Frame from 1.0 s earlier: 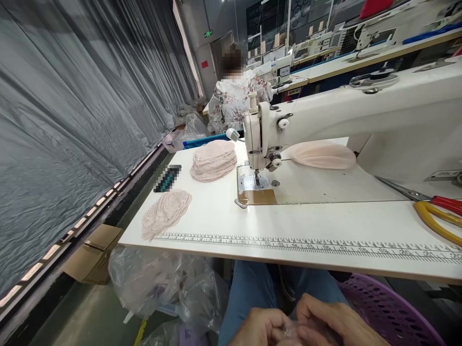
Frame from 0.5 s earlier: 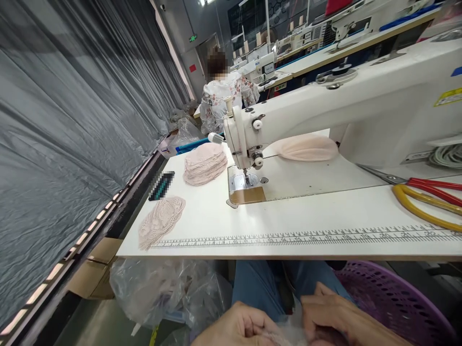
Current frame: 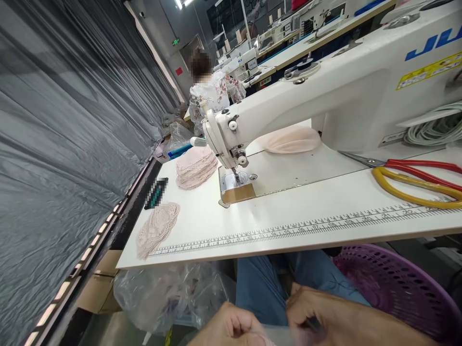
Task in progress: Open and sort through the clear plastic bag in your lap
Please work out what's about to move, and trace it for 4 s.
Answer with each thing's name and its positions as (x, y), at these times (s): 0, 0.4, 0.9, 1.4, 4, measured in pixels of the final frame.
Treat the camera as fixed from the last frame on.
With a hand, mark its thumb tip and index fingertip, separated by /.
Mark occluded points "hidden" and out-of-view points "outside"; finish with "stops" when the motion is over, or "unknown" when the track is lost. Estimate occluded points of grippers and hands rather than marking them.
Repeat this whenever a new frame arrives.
clear plastic bag of pink lace pieces: (284, 335) (283, 336) (286, 335) (286, 336) (265, 345)
left hand: (269, 341)/outside outside outside outside outside

